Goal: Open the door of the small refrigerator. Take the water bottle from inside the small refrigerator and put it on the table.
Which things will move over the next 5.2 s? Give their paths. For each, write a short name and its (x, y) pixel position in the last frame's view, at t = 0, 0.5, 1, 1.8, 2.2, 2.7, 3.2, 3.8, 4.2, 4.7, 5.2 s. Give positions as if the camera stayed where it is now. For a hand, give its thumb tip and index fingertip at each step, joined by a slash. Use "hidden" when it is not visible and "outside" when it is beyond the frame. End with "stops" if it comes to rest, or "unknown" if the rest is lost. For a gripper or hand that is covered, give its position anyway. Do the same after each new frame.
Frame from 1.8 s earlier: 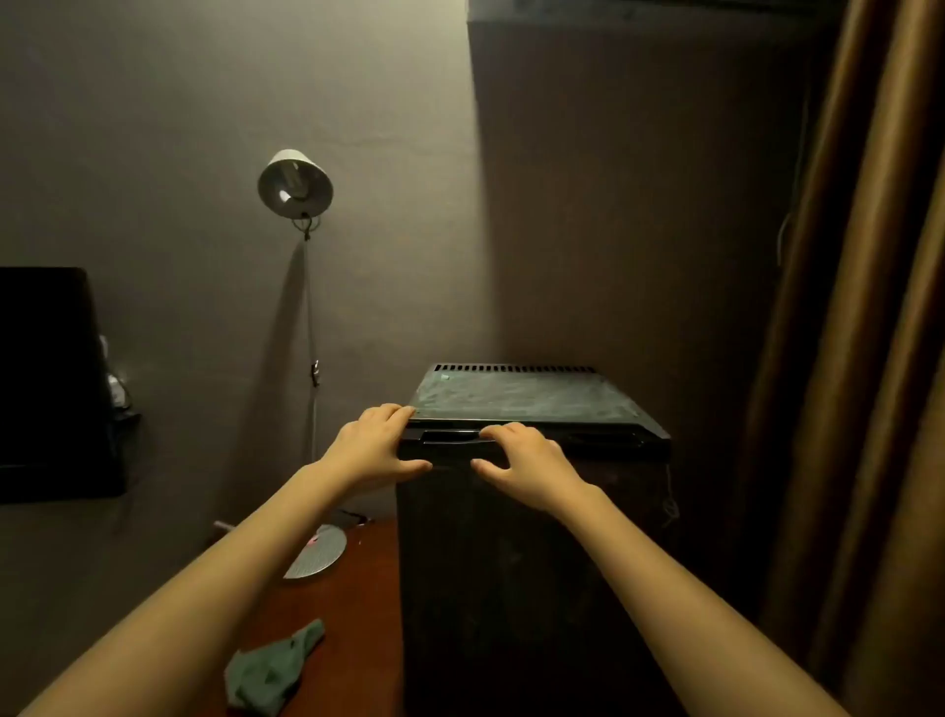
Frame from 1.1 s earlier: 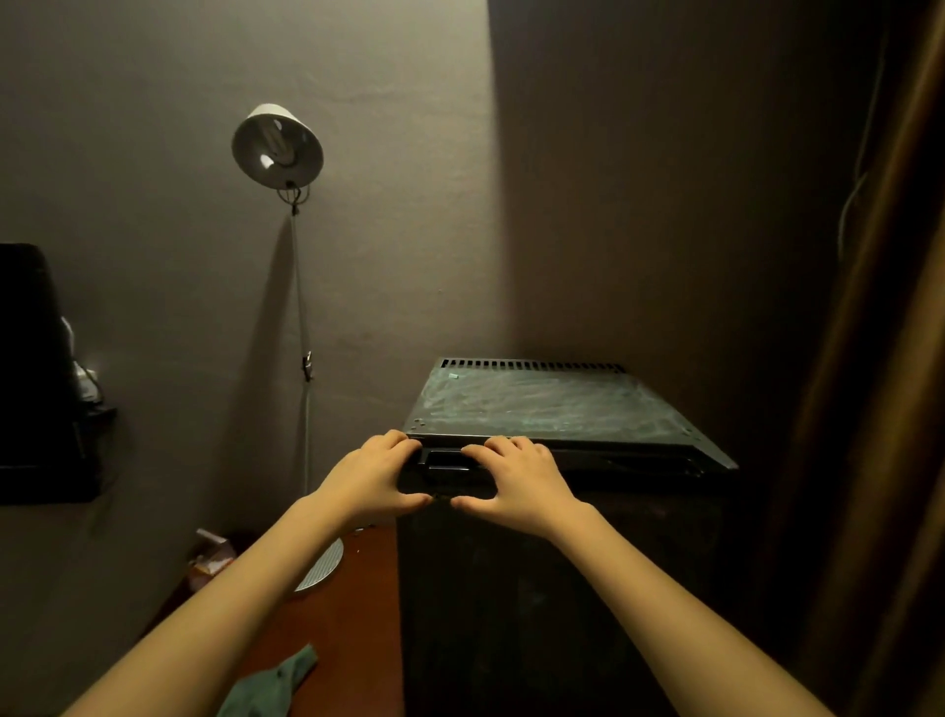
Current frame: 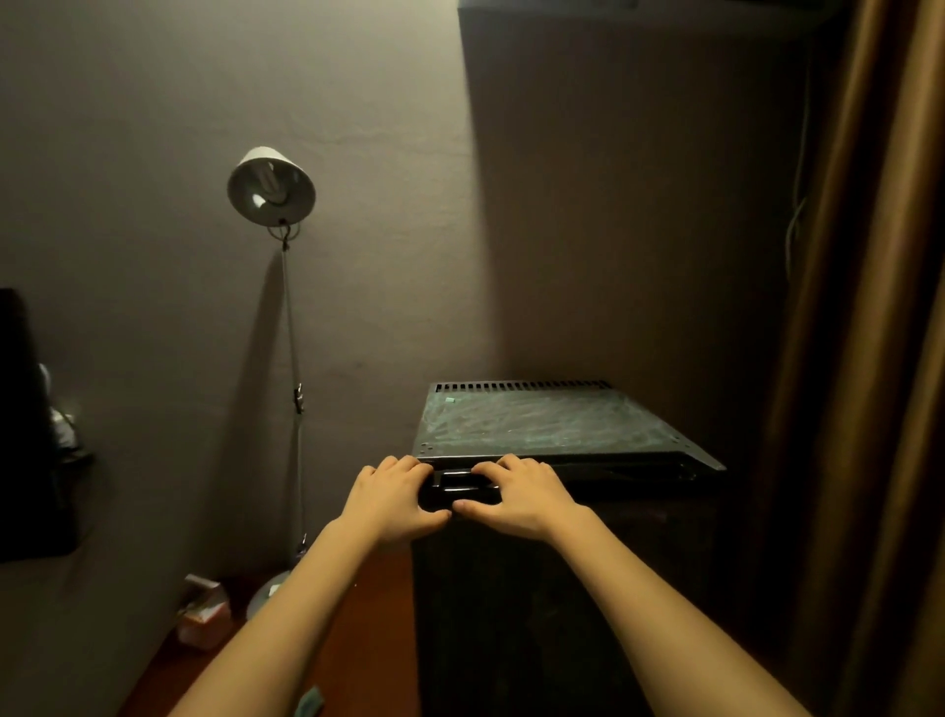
black mini fridge door: (564, 594) (568, 633) outside outside (777, 639) stops
clear water bottle with white cap: hidden hidden (480, 542) (480, 542) (480, 542) (480, 542) (480, 542) (482, 551) (482, 557) (454, 638) (316, 713)
clear water bottle with white cap: hidden hidden (508, 528) (508, 528) (508, 528) (508, 528) (508, 528) (506, 535) (517, 547) (502, 627) (380, 691)
left hand: (453, 510)/(436, 465) (473, 584)/(446, 527) outside outside/(639, 619) (504, 659)/(479, 557) (488, 569)/(480, 508) (493, 535)/(480, 503) (491, 519)/(481, 477) (485, 546)/(489, 521) (465, 581)/(458, 555) (337, 659)/(324, 626)
right hand: (456, 501)/(474, 465) (477, 559)/(483, 511) outside/(670, 681) outside (556, 666)/(543, 599) (508, 566)/(510, 532) (500, 528)/(494, 494) (498, 520)/(493, 480) (508, 534)/(499, 515) (467, 579)/(461, 555) (354, 665)/(355, 629)

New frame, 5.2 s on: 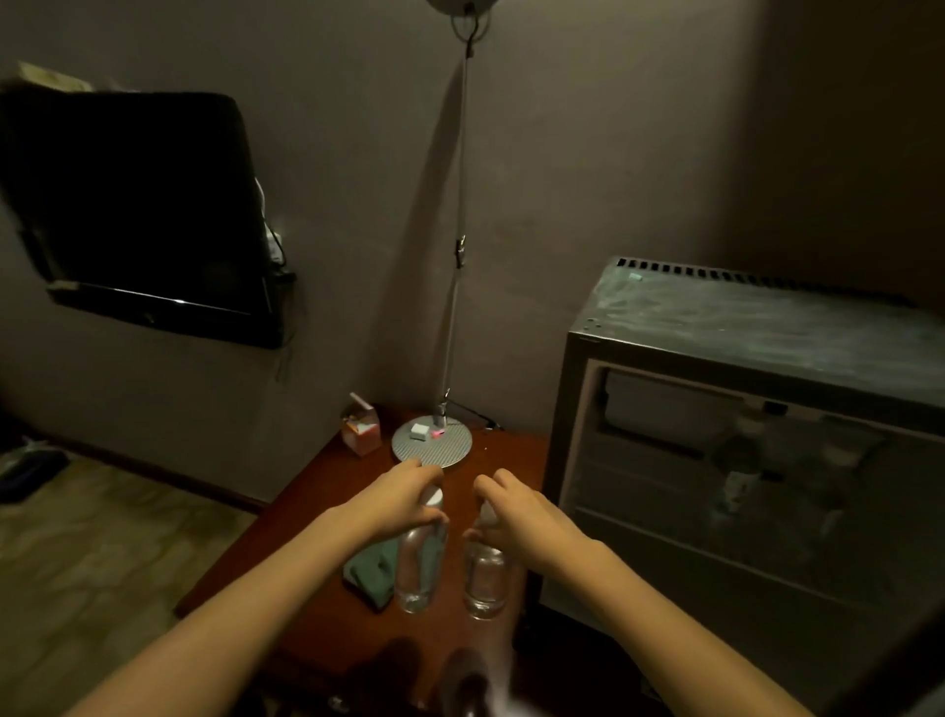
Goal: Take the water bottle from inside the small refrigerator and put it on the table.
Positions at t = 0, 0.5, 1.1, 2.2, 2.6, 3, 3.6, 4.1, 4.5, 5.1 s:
clear water bottle with white cap: (421, 557) (423, 519) (453, 497) (457, 486) stops
clear water bottle with white cap: (486, 565) (469, 533) (486, 509) (494, 496) stops
clear water bottle with white cap: (737, 469) (737, 469) (737, 469) (737, 469) (737, 469) (730, 483) (720, 506) (580, 565) (433, 568) (424, 557)
clear water bottle with white cap: (827, 495) (827, 495) (827, 495) (827, 495) (827, 495) (840, 503) (838, 542) (687, 573) (493, 576) (468, 566)
left hand: (450, 516)/(444, 480) (444, 492)/(446, 466) (466, 468)/(469, 449) (551, 436)/(534, 411) (738, 489)/(727, 451) (783, 450)/(766, 425) (752, 487)/(770, 459) (637, 510)/(645, 471) (464, 527)/(469, 495) (435, 523)/(439, 499)
right hand: (465, 531)/(473, 496) (452, 501)/(462, 474) (485, 480)/(483, 459) (546, 460)/(554, 439) (765, 477)/(773, 458) (792, 483)/(797, 425) (812, 504)/(797, 469) (653, 518)/(638, 475) (481, 528)/(470, 505) (457, 531)/(459, 514)

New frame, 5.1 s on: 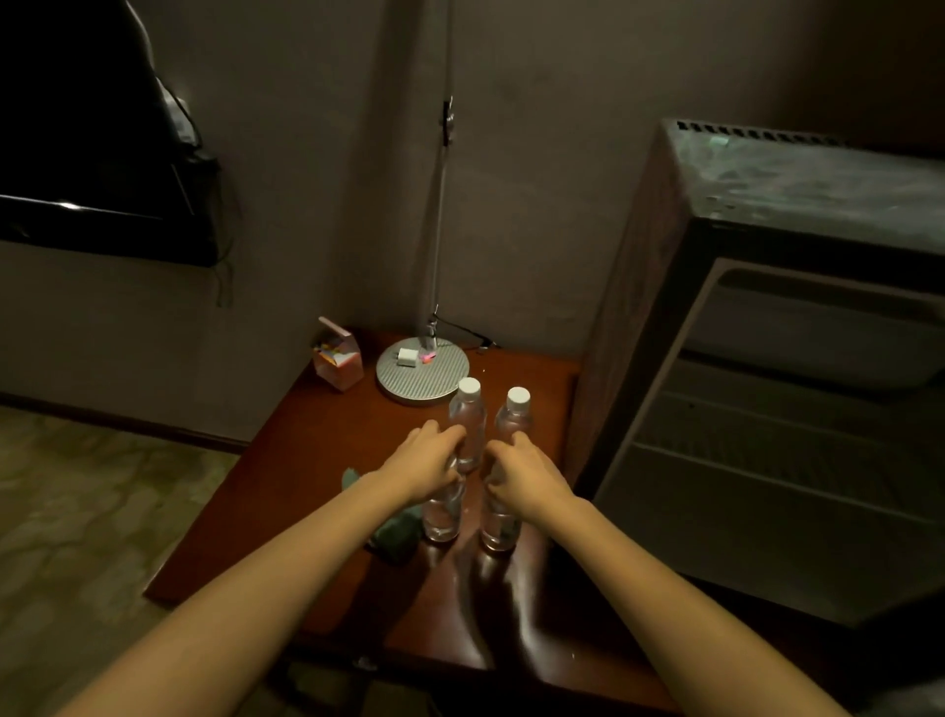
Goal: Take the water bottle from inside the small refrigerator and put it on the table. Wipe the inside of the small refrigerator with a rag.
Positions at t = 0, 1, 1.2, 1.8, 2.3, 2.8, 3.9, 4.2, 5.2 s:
green rag: (390, 528) (390, 528) (391, 510) (347, 446) (477, 420) outside (699, 455) (677, 463) (676, 484)
left hand: (460, 471)/(460, 441) (405, 449)/(403, 430) (401, 484)/(399, 469) (371, 404)/(368, 404) (461, 265)/(460, 274) (840, 372)/(846, 354) (719, 280)/(749, 198) (721, 285)/(749, 200) (770, 295)/(751, 210)
right hand: (489, 477)/(487, 457) (433, 409)/(448, 405) (411, 410)/(425, 407) (383, 394)/(388, 364) (434, 315)/(444, 198) (849, 359)/(834, 302) (681, 392)/(694, 348) (653, 393)/(668, 351) (648, 492)/(652, 429)

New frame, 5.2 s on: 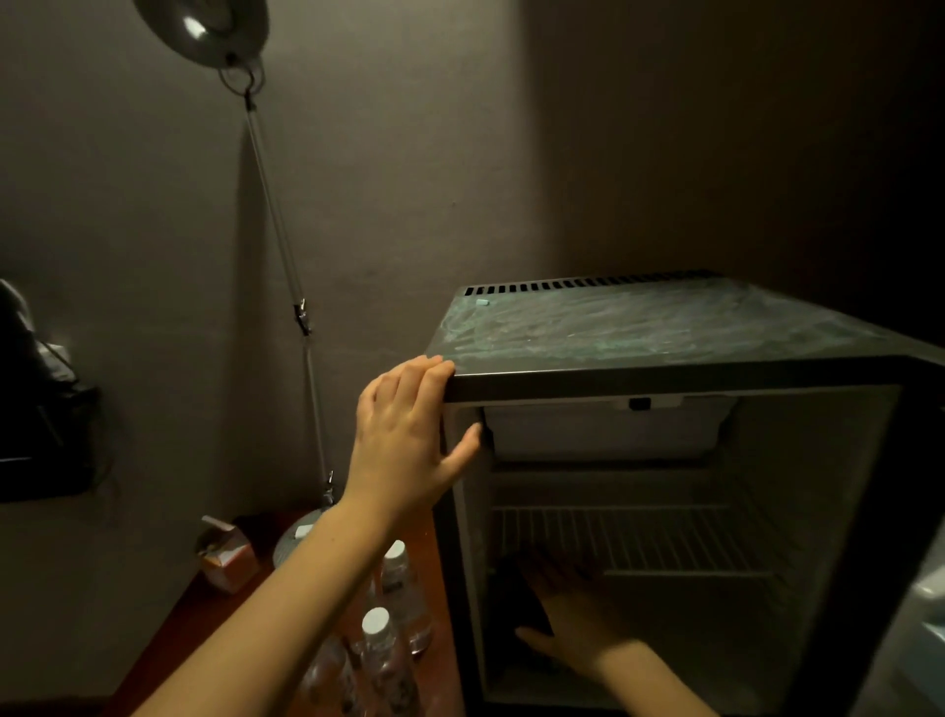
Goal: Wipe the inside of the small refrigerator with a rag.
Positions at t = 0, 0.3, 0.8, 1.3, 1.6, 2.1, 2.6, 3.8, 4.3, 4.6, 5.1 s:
green rag: (520, 606) (549, 605) (542, 603) (531, 603) (526, 601) (542, 555) (552, 545) (558, 546) (551, 547) (558, 550) (562, 550)
right hand: (514, 621)/(510, 550) (546, 614)/(538, 551) (513, 609)/(526, 548) (504, 593)/(521, 548) (531, 580)/(534, 564) (499, 513)/(495, 474) (502, 568)/(509, 507) (515, 534)/(510, 502) (491, 556)/(501, 507) (510, 583)/(513, 535) (532, 559)/(523, 517)

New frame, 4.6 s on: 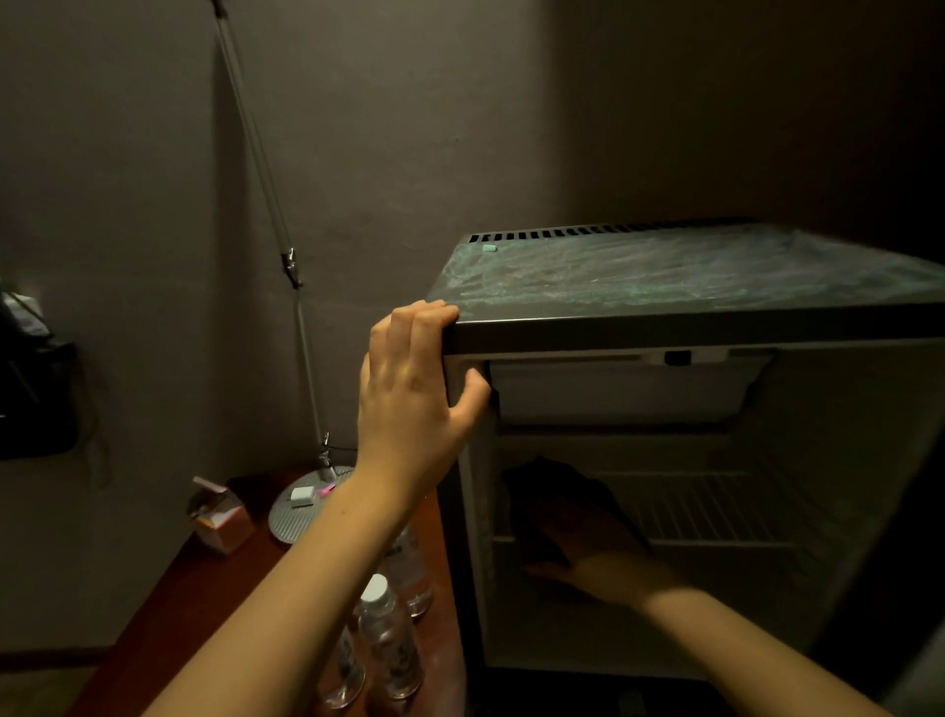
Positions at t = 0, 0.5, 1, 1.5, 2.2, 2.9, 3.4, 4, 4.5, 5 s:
green rag: (570, 517) (575, 518) (547, 520) (559, 519) (581, 519) (587, 526) (583, 517) hidden hidden hidden
right hand: (519, 552)/(520, 501) (544, 528)/(531, 483) (495, 519)/(497, 514) (541, 550)/(535, 518) (604, 590)/(574, 529) (592, 554)/(569, 502) (576, 531)/(573, 504) unknown

